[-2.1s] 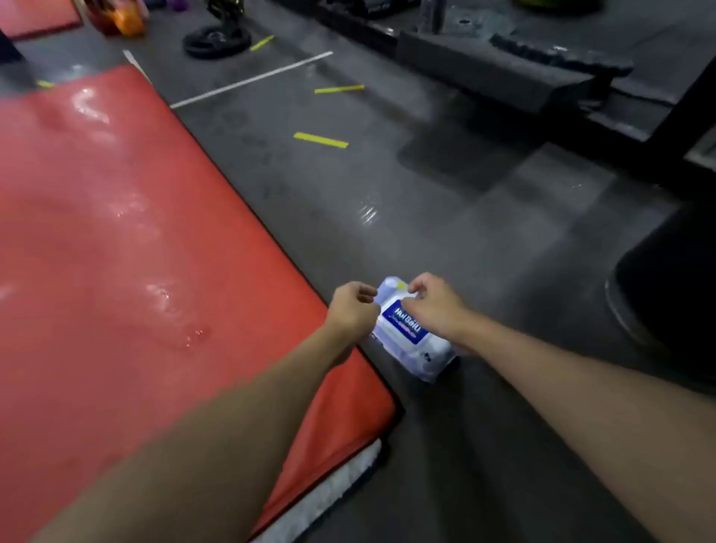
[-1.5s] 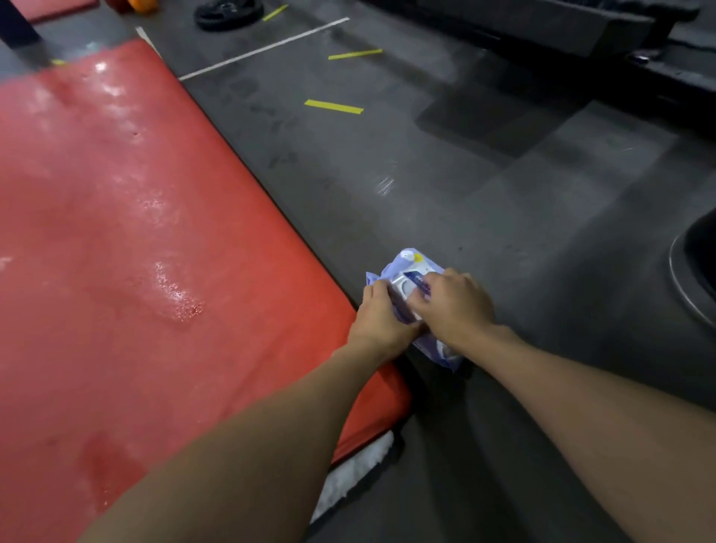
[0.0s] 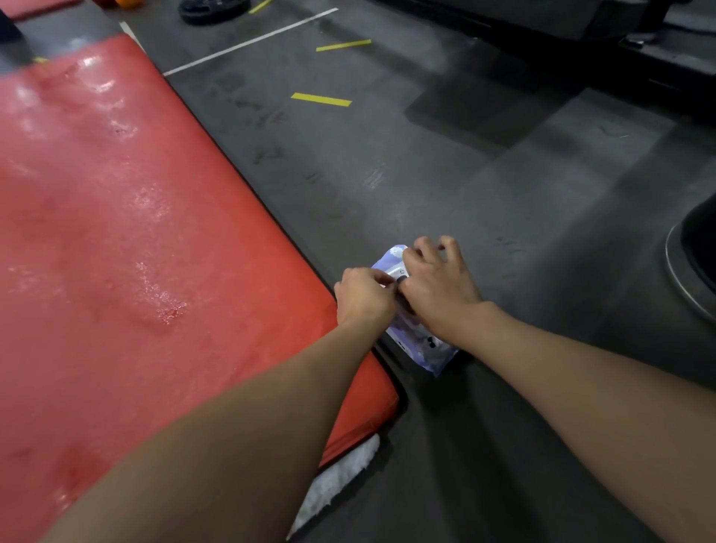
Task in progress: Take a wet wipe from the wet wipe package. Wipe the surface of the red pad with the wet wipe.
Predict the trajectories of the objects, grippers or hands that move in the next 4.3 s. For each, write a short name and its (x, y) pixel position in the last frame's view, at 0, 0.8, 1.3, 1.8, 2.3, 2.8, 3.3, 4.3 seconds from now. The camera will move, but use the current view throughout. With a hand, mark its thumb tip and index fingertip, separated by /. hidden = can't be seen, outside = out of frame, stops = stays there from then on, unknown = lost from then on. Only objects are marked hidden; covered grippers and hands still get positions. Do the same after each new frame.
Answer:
purple wet wipe package: (412, 313) (412, 312) (413, 312) (414, 312) (426, 310) (421, 307) (414, 307) (422, 303)
white wet wipe: hidden hidden hidden hidden (427, 271) (487, 292) (504, 369) (329, 387)
left hand: (391, 281)/(399, 278) (386, 292)/(396, 296) (392, 287)/(400, 290) (385, 284)/(396, 288) (401, 286)/(397, 275) (401, 312)/(413, 294) (404, 332)/(425, 314) (281, 407)/(302, 378)
right hand: (407, 290)/(407, 285) (399, 294)/(402, 289) (405, 295)/(407, 293) (397, 292)/(397, 278) (423, 248)/(429, 256) (465, 181)/(460, 184) (435, 311)/(409, 285) (324, 355)/(314, 299)

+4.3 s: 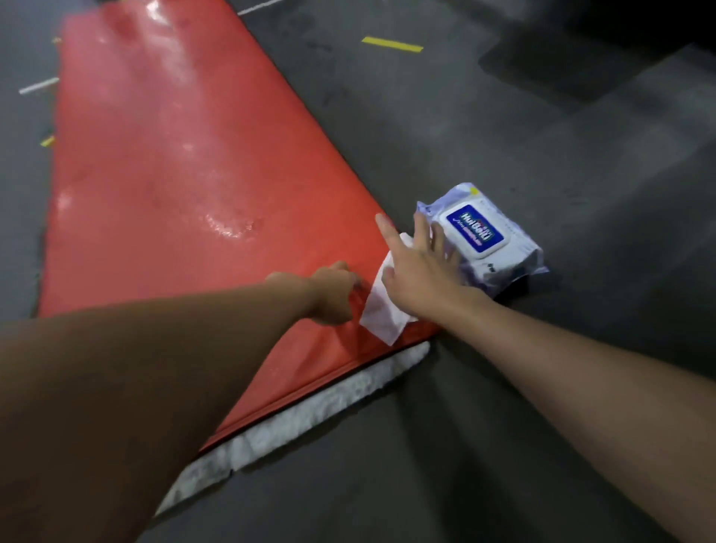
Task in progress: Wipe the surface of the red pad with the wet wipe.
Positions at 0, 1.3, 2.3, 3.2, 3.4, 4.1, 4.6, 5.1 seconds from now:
white wet wipe: (389, 297) (361, 320) (336, 326) (280, 347) (232, 387) (225, 374) (170, 408) (114, 454)
left hand: (346, 308)/(362, 291) (337, 372)/(323, 304) (295, 395)/(273, 338) (223, 419)/(192, 357) (192, 440)/(177, 359) (148, 467)/(106, 393) (108, 488)/(53, 423) (40, 508)/(34, 450)
right hand: (388, 268)/(384, 217) (341, 341)/(348, 300) (324, 343)/(326, 303) (270, 366)/(269, 324) (226, 420)/(222, 372) (201, 399)/(211, 353) (153, 438)/(158, 391) (109, 484)/(105, 441)

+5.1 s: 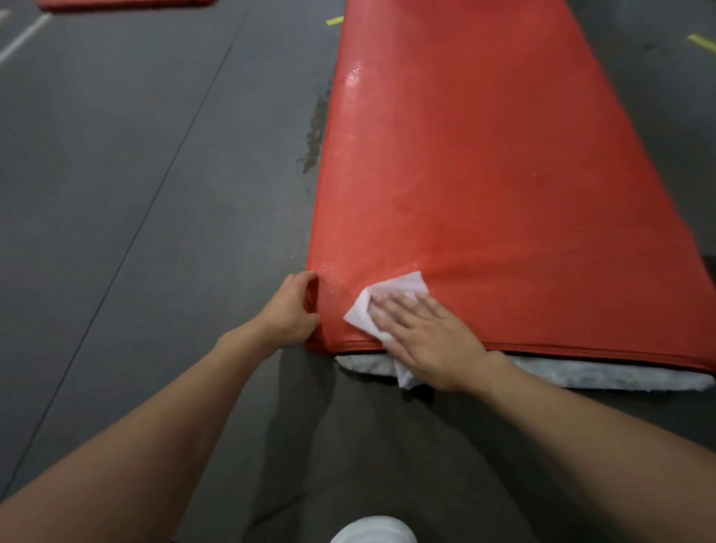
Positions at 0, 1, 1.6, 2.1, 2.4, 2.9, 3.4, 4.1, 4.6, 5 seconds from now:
white wet wipe: (388, 311) (338, 284) (360, 268) (376, 265) (389, 264) (396, 284) (418, 278) (444, 275) (449, 287) (485, 272)
left hand: (313, 319)/(310, 273) (300, 309)/(294, 272) (316, 299)/(306, 261) (349, 326)/(324, 289) (356, 327)/(327, 284) (379, 327)/(346, 269) (377, 326)/(346, 264) (398, 330)/(394, 250) (406, 332)/(424, 257) (443, 328)/(422, 271)
right hand: (388, 332)/(374, 296) (315, 313)/(312, 270) (339, 291)/(335, 256) (364, 285)/(359, 269) (378, 285)/(369, 269) (392, 314)/(383, 299) (402, 309)/(400, 289) (438, 298)/(430, 284) (440, 317)/(436, 305) (477, 290)/(467, 279)

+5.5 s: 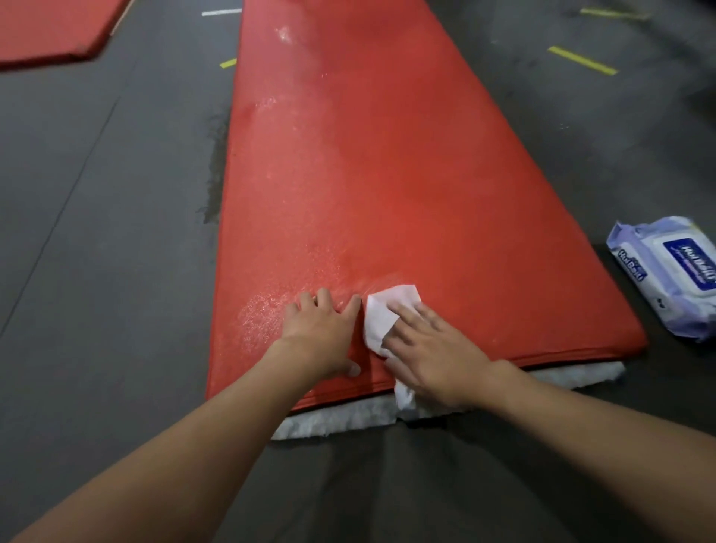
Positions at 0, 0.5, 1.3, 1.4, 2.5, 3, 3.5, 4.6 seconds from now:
white wet wipe: (392, 320) (443, 290) (484, 287) (489, 287) (584, 279) (543, 278) (563, 243) (502, 245)
left hand: (360, 368)/(355, 289) (393, 340)/(372, 291) (423, 337)/(417, 288) (423, 337)/(417, 293) (467, 315)/(465, 286) (481, 304)/(473, 271) (479, 303)/(473, 266) (466, 319)/(442, 258)
right hand: (388, 358)/(385, 344) (424, 312)/(422, 297) (479, 309)/(468, 302) (472, 311)/(470, 297) (569, 294)/(565, 286) (525, 304)/(522, 280) (552, 261)/(556, 238) (490, 268)/(493, 239)

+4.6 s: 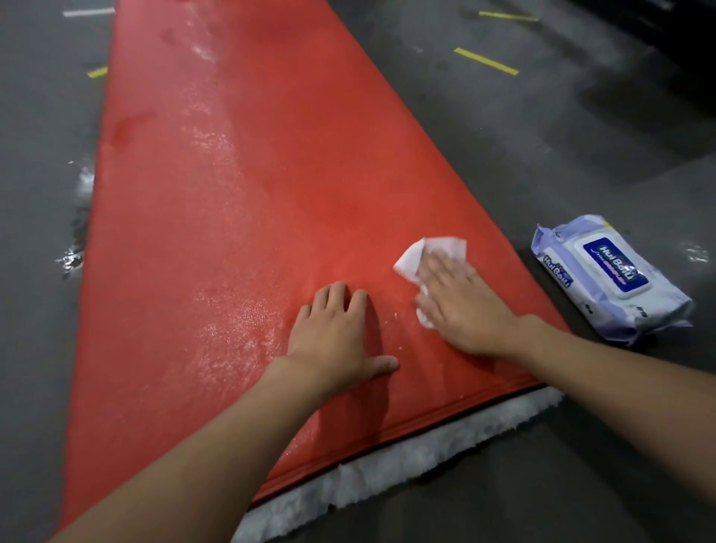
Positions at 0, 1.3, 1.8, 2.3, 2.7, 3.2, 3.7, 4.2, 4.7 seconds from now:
white wet wipe: (430, 265) (374, 292) (376, 274) (327, 312) (336, 284) (283, 326) (253, 335) (251, 305) (198, 341)
left hand: (399, 361)/(365, 290) (313, 387)/(308, 289) (280, 403)/(286, 301) (236, 428)/(246, 310) (236, 425)/(188, 325) (212, 447)/(186, 328) (193, 454)/(141, 345) (190, 453)/(109, 359) (190, 448)/(97, 364)
right hand: (419, 294)/(420, 259) (372, 333)/(368, 291) (365, 300)/(368, 261) (332, 348)/(321, 303) (328, 313)/(328, 273) (291, 359)/(274, 314) (255, 380)/(247, 328) (240, 339)/(237, 292) (203, 372)/(185, 330)

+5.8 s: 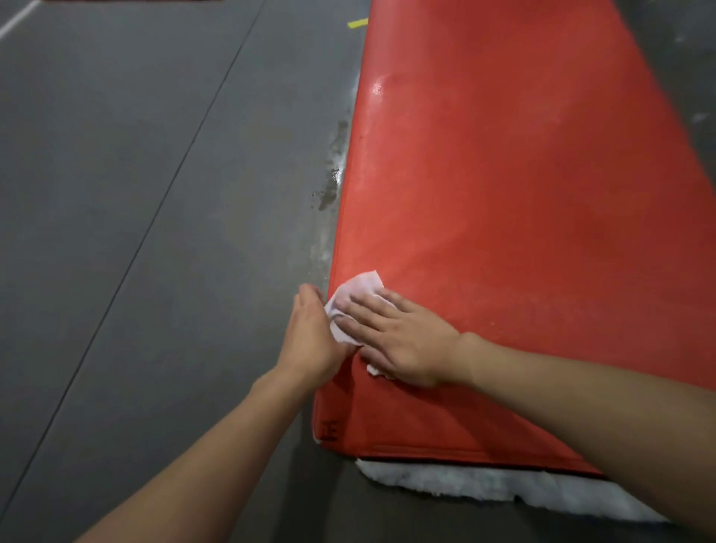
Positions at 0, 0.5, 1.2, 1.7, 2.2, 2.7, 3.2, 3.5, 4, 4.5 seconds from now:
white wet wipe: (356, 307) (361, 249) (363, 249) (401, 227) (399, 261) (419, 269) (462, 242) (472, 246) (461, 282) (485, 261)
left hand: (356, 341)/(325, 306) (350, 340)/(347, 321) (393, 328)/(357, 286) (401, 333)/(357, 283) (401, 332)/(359, 284) (396, 333)/(374, 254) (400, 335)/(394, 252) (431, 328)/(395, 254) (427, 327)/(408, 255) (429, 327)/(429, 261)
right hand: (362, 349)/(343, 315) (353, 282)/(341, 247) (364, 288)/(346, 251) (391, 256)/(385, 220) (411, 296)/(387, 260) (430, 311)/(411, 277) (457, 274)/(447, 238) (466, 275)/(456, 239) (479, 319)/(451, 287) (487, 306)/(474, 277)

